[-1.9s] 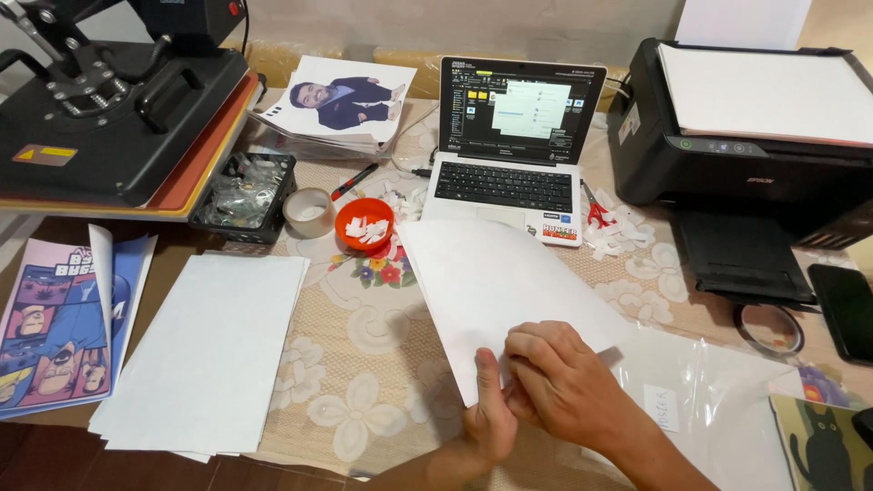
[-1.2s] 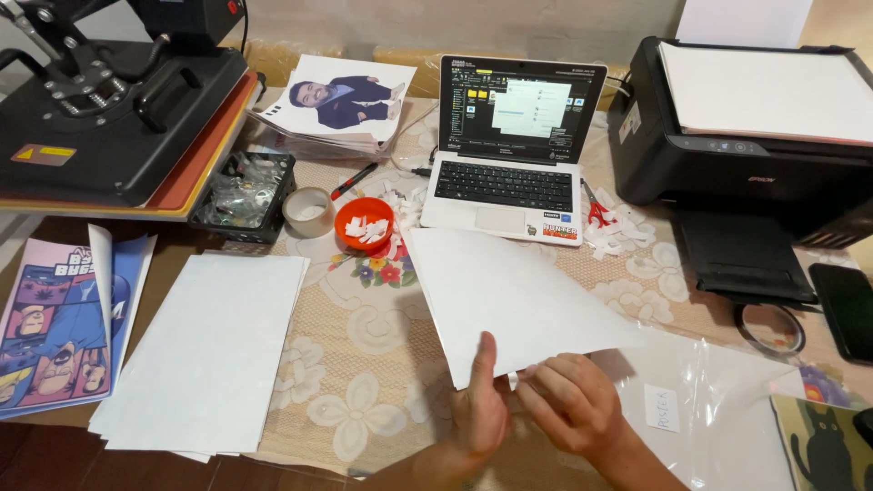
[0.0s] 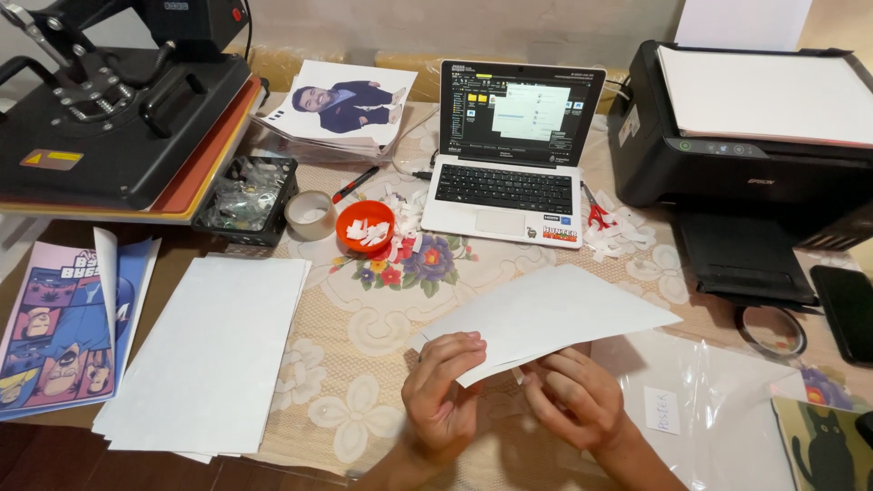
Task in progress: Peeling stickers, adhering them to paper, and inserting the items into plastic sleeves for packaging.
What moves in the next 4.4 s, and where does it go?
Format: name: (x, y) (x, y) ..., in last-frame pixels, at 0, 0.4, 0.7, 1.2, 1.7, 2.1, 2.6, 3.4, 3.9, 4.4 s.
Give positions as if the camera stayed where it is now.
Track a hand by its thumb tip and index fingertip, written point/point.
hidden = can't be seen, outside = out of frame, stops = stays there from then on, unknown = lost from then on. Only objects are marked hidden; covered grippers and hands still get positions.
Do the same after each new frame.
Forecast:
blue illustrated print with white back: (543, 315) (552, 320) (541, 338) (479, 335) (493, 336) stops
small sticker tape strip: (518, 375) (519, 363) (564, 393) (552, 380) (524, 316) (529, 314) (527, 314) (529, 304) (530, 291) (533, 297)
small white backing paper strip: hidden hidden hidden hidden hidden hidden (393, 208) (466, 245) (517, 290) (518, 298)
left hand: (476, 371)/(484, 357) (444, 336)/(453, 328) (443, 387)/(466, 373) (362, 362)/(377, 359) (389, 262)/(397, 259) (398, 235)/(403, 227) (399, 226)/(401, 223) (459, 250)/(461, 246) (505, 291)/(510, 284) (505, 297)/(514, 292)
right hand: (530, 371)/(532, 381) (533, 367)/(536, 374) (561, 388)/(578, 404) (558, 375)/(571, 382) (525, 319)/(541, 312) (529, 318)/(547, 308) (527, 318)/(545, 308) (538, 307)/(561, 313) (526, 302)/(549, 305) (526, 308)/(556, 309)

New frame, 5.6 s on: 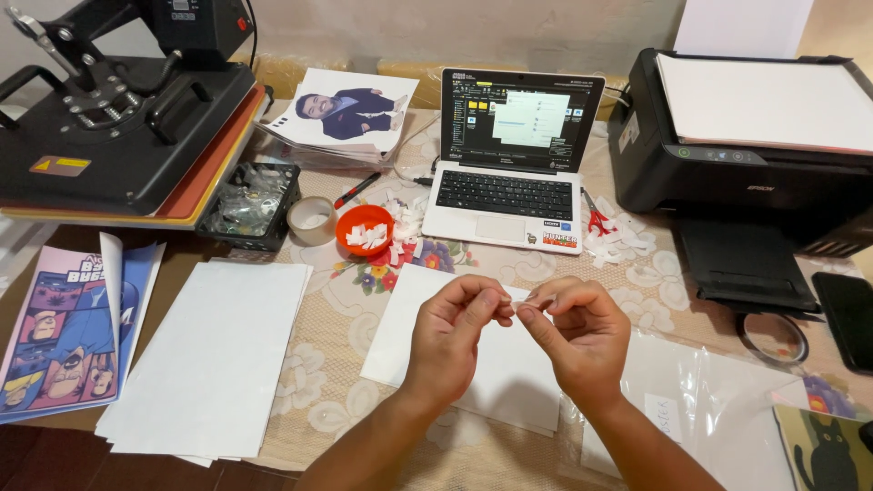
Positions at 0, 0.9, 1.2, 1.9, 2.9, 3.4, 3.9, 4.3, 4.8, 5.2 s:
small white backing paper strip: (513, 304) (508, 293) (505, 292) (522, 302) (515, 300) (512, 321) (517, 320) (516, 321) (520, 323) (523, 316)
left hand: (492, 294)/(504, 298) (503, 300)/(508, 295) (503, 301)/(509, 306) (522, 312)/(520, 307) (499, 309)/(505, 310) (507, 319)/(519, 318) (511, 327)/(520, 318) (512, 327)/(520, 316) (517, 331)/(523, 319) (520, 332)/(521, 317)
right hand: (525, 315)/(555, 315) (534, 318)/(576, 305) (530, 318)/(575, 300) (533, 317)/(585, 299) (540, 315)/(585, 295) (524, 328)/(564, 313) (529, 326)/(571, 310) stops

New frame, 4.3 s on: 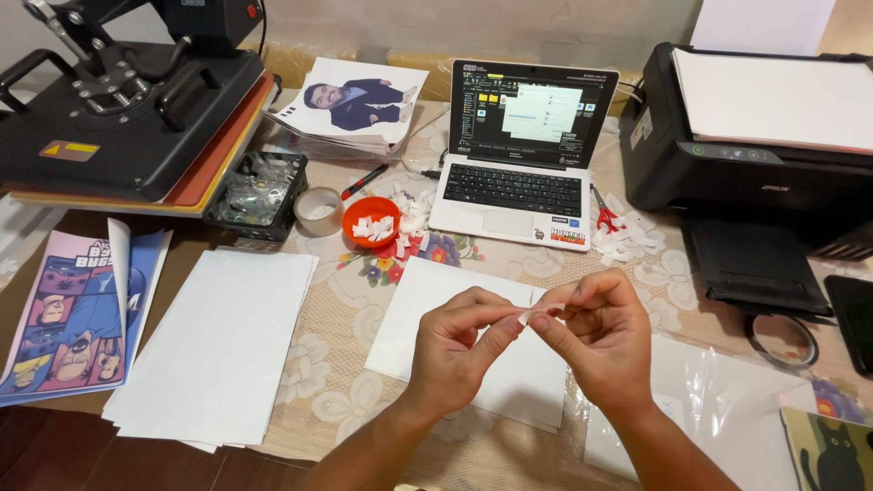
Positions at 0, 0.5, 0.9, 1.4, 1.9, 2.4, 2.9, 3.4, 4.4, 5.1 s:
small sticker tape strip: (528, 315) (530, 317) (535, 312) (526, 298) (534, 303) (530, 307) (520, 313) (514, 315) (389, 228) (359, 213)
small white backing paper strip: (524, 318) (528, 320) (531, 313) (524, 301) (534, 303) (530, 307) (517, 314) (514, 315) (389, 228) (359, 213)
left hand: (519, 323)/(527, 313) (524, 328)/(531, 316) (527, 328)/(529, 314) (511, 320)/(519, 313) (515, 321)/(517, 319) (513, 321)/(512, 320) (508, 320)/(505, 321) (506, 318)/(498, 317) (391, 233)/(392, 226) (353, 219)/(359, 214)
right hand: (536, 322)/(580, 307) (536, 322)/(585, 310) (531, 320)/(582, 313) (519, 318)/(563, 295) (530, 312)/(569, 303) (551, 305)/(571, 298) (530, 317)/(565, 299) (520, 325)/(559, 303) (520, 307)/(529, 292) (528, 344)/(547, 292)

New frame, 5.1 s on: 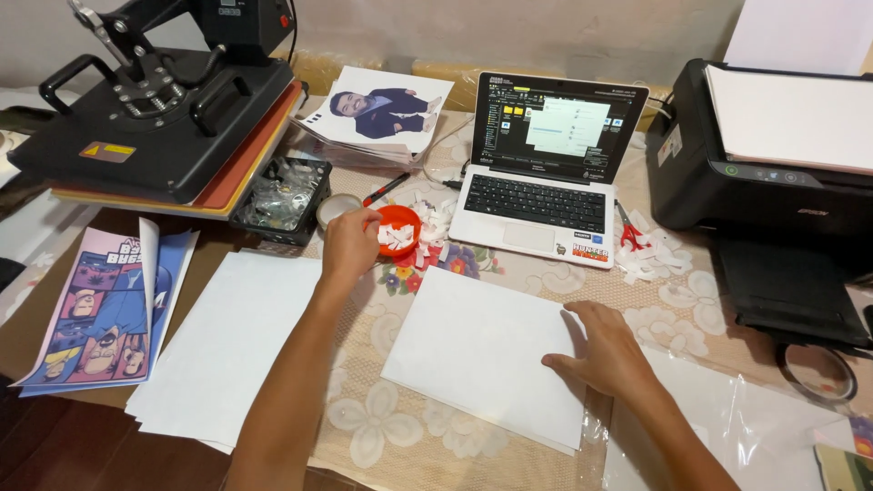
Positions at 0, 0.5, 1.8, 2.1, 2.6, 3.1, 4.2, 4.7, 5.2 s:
blue illustrated print with white back: (486, 353) (486, 365) (497, 307) (439, 358) (435, 368) (383, 342) (318, 339) stops
glossy white sheet: hidden hidden (464, 368) (553, 353) (553, 353) (553, 353) (553, 353) (509, 372) (529, 373)
clear plastic sleeve with label: (723, 431) (723, 431) (723, 431) (723, 431) (723, 431) (723, 431) (723, 431) (723, 431) (743, 457)
left hand: (374, 227)/(381, 222) (416, 315)/(401, 307) (390, 305)/(399, 302) (364, 302)/(385, 305) (376, 329)/(387, 312) (316, 296)/(326, 297) (476, 345)/(484, 286) (493, 343)/(495, 300) (533, 316)/(562, 303)
right hand: (547, 361)/(567, 308) (543, 357)/(560, 307) (595, 310)/(604, 312) (517, 435)/(520, 429) (480, 461)/(484, 439) (535, 465)/(547, 408) (619, 447)/(620, 434) (618, 453)/(617, 417) (613, 458)/(616, 414)

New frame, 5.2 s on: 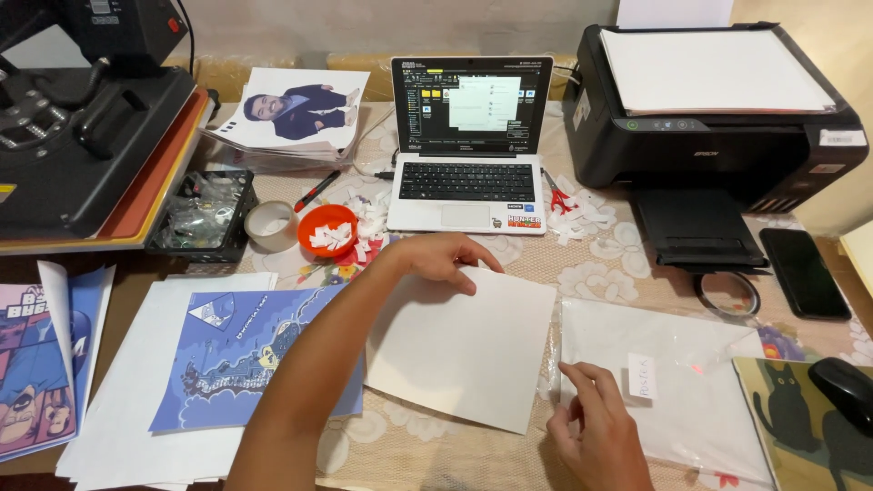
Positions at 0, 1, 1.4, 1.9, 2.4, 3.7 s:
glossy white sheet: (454, 344) (463, 382) (482, 351) (480, 348) (481, 345) (478, 340)
left hand: (474, 291)/(500, 274) (492, 328)/(519, 329) (504, 288)/(526, 280) (501, 280)/(514, 279) (500, 279)/(513, 279) (506, 429)/(525, 372)
right hand: (565, 409)/(561, 368) (569, 412)/(565, 362) (567, 420)/(560, 367) (559, 422)/(554, 367) (559, 410)/(558, 369) (550, 458)/(565, 450)

